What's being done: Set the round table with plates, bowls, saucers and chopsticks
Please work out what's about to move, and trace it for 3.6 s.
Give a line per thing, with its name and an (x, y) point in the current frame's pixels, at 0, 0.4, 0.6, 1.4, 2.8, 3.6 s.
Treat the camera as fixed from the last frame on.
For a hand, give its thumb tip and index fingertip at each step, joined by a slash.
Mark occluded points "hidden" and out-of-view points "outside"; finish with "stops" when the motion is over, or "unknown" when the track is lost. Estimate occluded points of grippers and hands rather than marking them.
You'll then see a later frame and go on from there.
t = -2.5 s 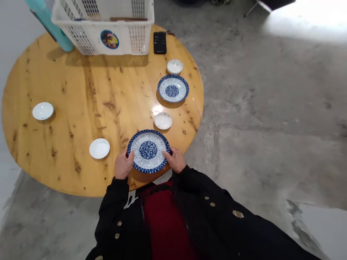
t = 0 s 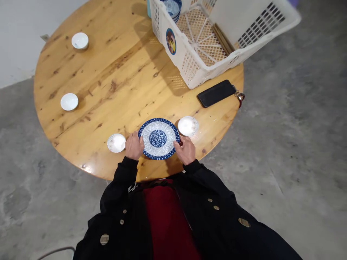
blue and white patterned plate: (158, 139) (157, 138) (157, 138) (153, 140) (210, 189) (306, 162)
left hand: (141, 137)/(140, 136) (140, 136)/(139, 135) (140, 136)/(139, 135) (144, 133)/(144, 132) (203, 180)/(199, 176) (319, 151)/(286, 145)
right hand: (175, 141)/(175, 139) (173, 141)/(175, 135) (173, 141)/(175, 134) (165, 139)/(165, 135) (227, 197)/(216, 184) (335, 164)/(297, 155)

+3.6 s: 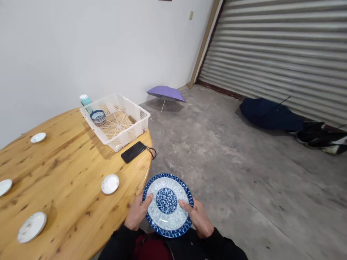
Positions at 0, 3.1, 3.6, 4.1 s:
blue and white patterned plate: (167, 202) (121, 139) (120, 139) (122, 135)
right hand: (178, 199)/(175, 196) (126, 135)/(127, 135) (126, 135)/(125, 134) (123, 125)/(125, 125)

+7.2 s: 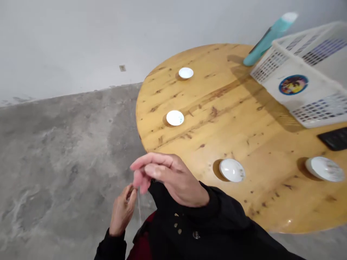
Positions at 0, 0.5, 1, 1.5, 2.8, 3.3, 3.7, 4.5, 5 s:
small white saucer: (186, 73) (186, 73) (186, 73) (188, 69) (177, 113) (221, 145) (239, 165) (233, 161) (182, 166)

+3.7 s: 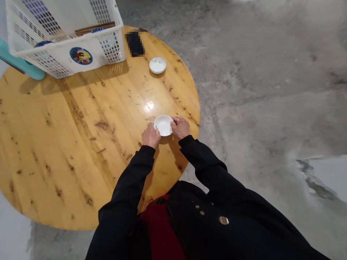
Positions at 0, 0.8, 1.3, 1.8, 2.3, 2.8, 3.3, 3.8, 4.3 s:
small white saucer: (164, 125) (160, 127) (168, 175) (194, 166) (250, 130) (243, 92) (233, 60) (212, 33) (186, 42)
left hand: (156, 130)/(155, 127) (156, 132)/(156, 130) (169, 178)/(166, 181) (197, 168)/(196, 169) (254, 131)/(250, 134) (245, 91)/(244, 95) (235, 56)/(234, 61) (219, 25)/(215, 32) (194, 29)/(189, 38)
right hand: (172, 122)/(169, 118) (168, 126)/(166, 127) (176, 173)/(172, 170) (208, 166)/(200, 162) (270, 124)/(256, 125) (259, 81)/(248, 88) (245, 46)/(236, 56) (221, 12)/(212, 25) (191, 24)/(186, 35)

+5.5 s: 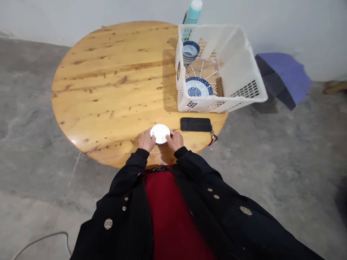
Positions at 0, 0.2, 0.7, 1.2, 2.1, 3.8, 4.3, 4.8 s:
small white saucer: (160, 134) (160, 133) (160, 133) (168, 134) (282, 82) (202, 57) (204, 55) (210, 49)
left hand: (153, 136)/(152, 132) (153, 136)/(153, 131) (155, 134)/(154, 133) (164, 133)/(164, 133) (299, 80)/(265, 89) unknown
right hand: (167, 136)/(167, 138) (167, 136)/(166, 135) (165, 135)/(165, 133) (176, 137)/(173, 135) (292, 84)/(272, 88) (206, 54)/(204, 54) (207, 53)/(205, 54) (220, 39)/(219, 42)

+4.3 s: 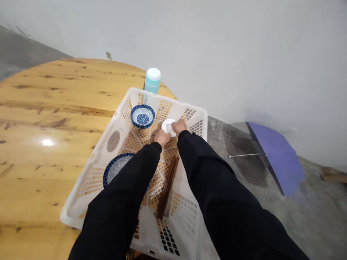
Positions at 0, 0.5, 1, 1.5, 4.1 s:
blue and white patterned plate: (123, 173) (123, 173) (123, 173) (123, 173) (137, 170)
small white saucer: (169, 127) (172, 126) (171, 128) (170, 128) (171, 137)
left hand: (172, 135)/(169, 132) (156, 118)/(155, 125) (127, 143)/(130, 146) (129, 151)/(131, 156) (118, 178)/(112, 178)
right hand: (173, 125)/(174, 123) (182, 123)/(184, 122) (177, 128)/(182, 123) (166, 138)/(171, 124) (151, 166)/(154, 168)

